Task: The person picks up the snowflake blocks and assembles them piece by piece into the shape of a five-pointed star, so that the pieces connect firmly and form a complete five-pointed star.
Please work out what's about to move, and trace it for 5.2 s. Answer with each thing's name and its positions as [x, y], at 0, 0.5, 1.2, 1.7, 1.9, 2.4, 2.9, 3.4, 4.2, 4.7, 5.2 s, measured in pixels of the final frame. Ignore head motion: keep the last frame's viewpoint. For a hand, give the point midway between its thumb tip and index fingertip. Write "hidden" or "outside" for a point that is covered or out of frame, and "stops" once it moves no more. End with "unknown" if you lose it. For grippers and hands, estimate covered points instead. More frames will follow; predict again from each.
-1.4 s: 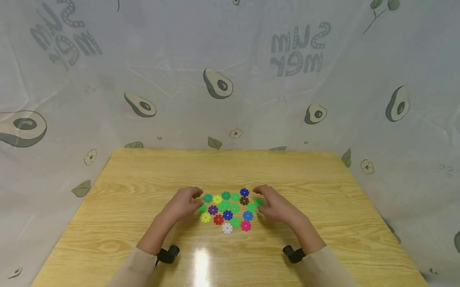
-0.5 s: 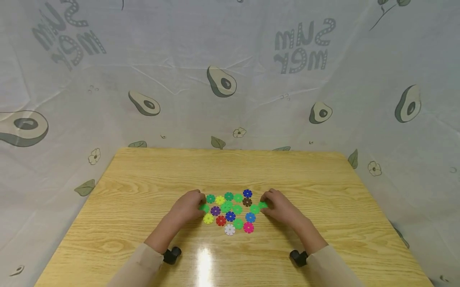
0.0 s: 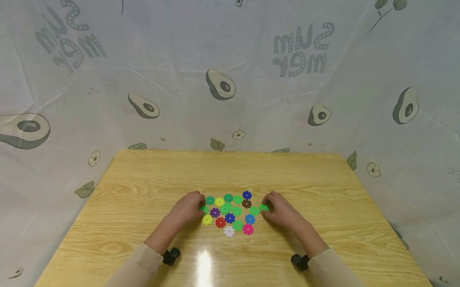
light green snowflake block: [205, 210] [205, 209] [216, 189] [227, 186] [229, 187] [230, 188] [231, 189] [229, 186] stops
light green snowflake block: [264, 207] [264, 206] [255, 190] [241, 188] [240, 189] [239, 189] [239, 189] [236, 183] [232, 179] stops
light green snowflake block: [254, 211] [254, 211] [254, 211] [254, 211] [254, 211] [254, 211] [254, 211] [254, 211] [254, 211] [256, 211] [253, 185]
left hand: [209, 211] [208, 211] [220, 188] [230, 185] [231, 185] [233, 188] [235, 188] [230, 185] stops
right hand: [266, 209] [267, 208] [255, 191] [242, 191] [240, 191] [239, 191] [239, 191] [255, 192] [258, 211] [257, 213] [255, 187]

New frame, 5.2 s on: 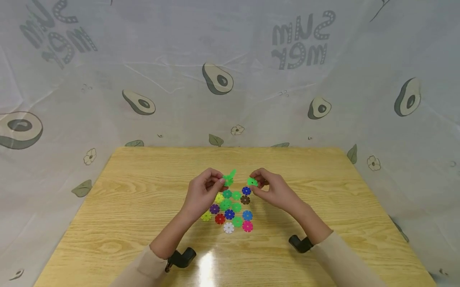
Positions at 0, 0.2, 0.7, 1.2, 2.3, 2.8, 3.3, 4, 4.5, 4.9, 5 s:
light green snowflake block: [228, 180] [229, 180] [228, 183] [228, 186] [226, 182] [213, 177] [211, 179] stops
light green snowflake block: [232, 174] [233, 174] [234, 176] [234, 180] [234, 178] [218, 172] [215, 176] stops
light green snowflake block: [252, 182] [247, 180] [241, 182] [239, 186] [236, 184] [220, 177] [217, 180] stops
left hand: [229, 181] [230, 180] [230, 182] [230, 185] [232, 182] [221, 179] [217, 182] [214, 186] [212, 192] [215, 201] [215, 200]
right hand: [254, 184] [248, 181] [242, 184] [239, 189] [237, 185] [254, 188] [256, 203] [249, 202] stops

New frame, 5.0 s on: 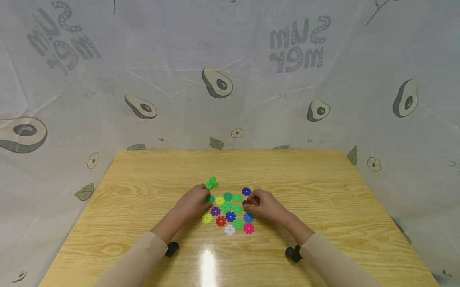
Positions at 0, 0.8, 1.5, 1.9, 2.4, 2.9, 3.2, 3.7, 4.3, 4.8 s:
brown snowflake block: [247, 203] [247, 198] [244, 194] [241, 196] [241, 196] [242, 197] [240, 194] [235, 189] [238, 187] [237, 183]
dark green snowflake block: [211, 199] [211, 198] [230, 193] [233, 195] [234, 195] [236, 197] [235, 195] [228, 190] stops
left hand: [215, 202] [216, 198] [233, 192] [236, 194] [237, 195] [239, 197] [238, 194] [232, 191] [235, 190] [234, 187]
right hand: [251, 204] [250, 201] [245, 195] [242, 197] [243, 198] [244, 199] [245, 195] [254, 215] [252, 220] [248, 217]

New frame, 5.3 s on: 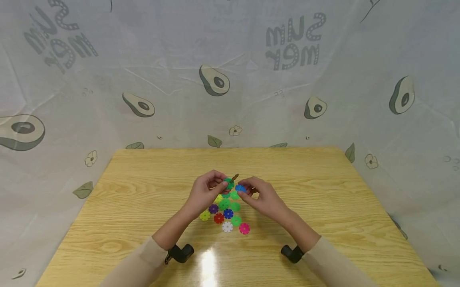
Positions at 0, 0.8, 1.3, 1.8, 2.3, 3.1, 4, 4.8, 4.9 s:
brown snowflake block: [235, 177] [234, 178] [237, 181] [238, 179] [233, 177] [204, 167] [196, 172] stops
dark green snowflake block: [229, 183] [228, 183] [230, 186] [231, 183] [226, 179] [200, 172] [193, 176] stops
light blue snowflake block: [240, 188] [240, 185] [240, 188] [240, 185] [235, 183] [206, 172] [199, 177] stops
left hand: [232, 182] [232, 182] [234, 185] [235, 183] [235, 182] [210, 173] [202, 178] [196, 184] [198, 189]
right hand: [242, 191] [241, 187] [241, 189] [241, 187] [237, 186] [245, 221] [248, 228] [247, 235] [247, 236]

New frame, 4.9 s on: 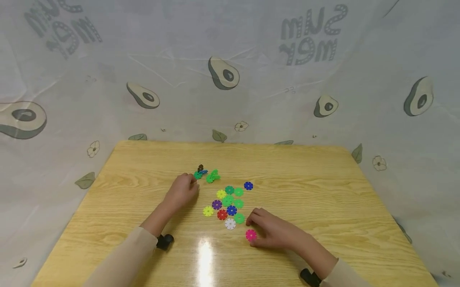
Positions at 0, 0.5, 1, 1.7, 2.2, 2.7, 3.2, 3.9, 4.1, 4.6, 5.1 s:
pink snowflake block: [251, 235] [251, 234] [255, 227] [245, 192] [241, 193] [240, 200] [237, 195] [218, 175] [215, 172] [210, 166] [221, 171]
yellow snowflake block: [208, 211] [208, 211] [208, 211] [230, 193] [230, 192] [231, 197] [230, 193] [214, 182] [213, 180] [208, 175] [218, 179]
light green snowflake block: [239, 218] [239, 218] [239, 218] [239, 218] [239, 218] [239, 218] [239, 218] [239, 218] [239, 219] [239, 221] [241, 190]
left hand: [202, 184] [214, 211] [212, 212] [232, 191] [233, 190] [234, 196] [234, 193] [216, 182] [214, 178] [209, 173] [219, 178]
right hand: [252, 235] [254, 236] [257, 228] [245, 194] [242, 196] [239, 202] [237, 197] [246, 219] [243, 220] [242, 222] [243, 190]

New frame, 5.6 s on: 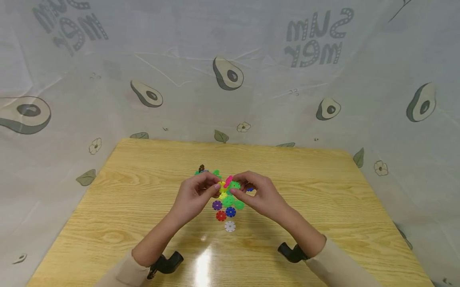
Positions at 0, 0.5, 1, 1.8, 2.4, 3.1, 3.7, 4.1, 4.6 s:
pink snowflake block: [229, 182] [230, 183] [233, 184] [234, 185] [234, 187] [235, 183] [226, 194] [215, 183] [198, 180]
yellow snowflake block: [223, 187] [224, 188] [227, 189] [228, 191] [228, 191] [229, 189] [221, 200] [212, 191] [194, 186]
light green snowflake block: [234, 187] [236, 189] [240, 190] [239, 191] [240, 192] [240, 190] [232, 199] [216, 190] [201, 185]
left hand: [225, 185] [226, 187] [229, 188] [231, 190] [232, 189] [232, 187] [228, 201] [219, 194] [201, 189]
right hand: [235, 187] [238, 190] [240, 191] [238, 191] [239, 192] [239, 190] [232, 203] [241, 194] [261, 191]

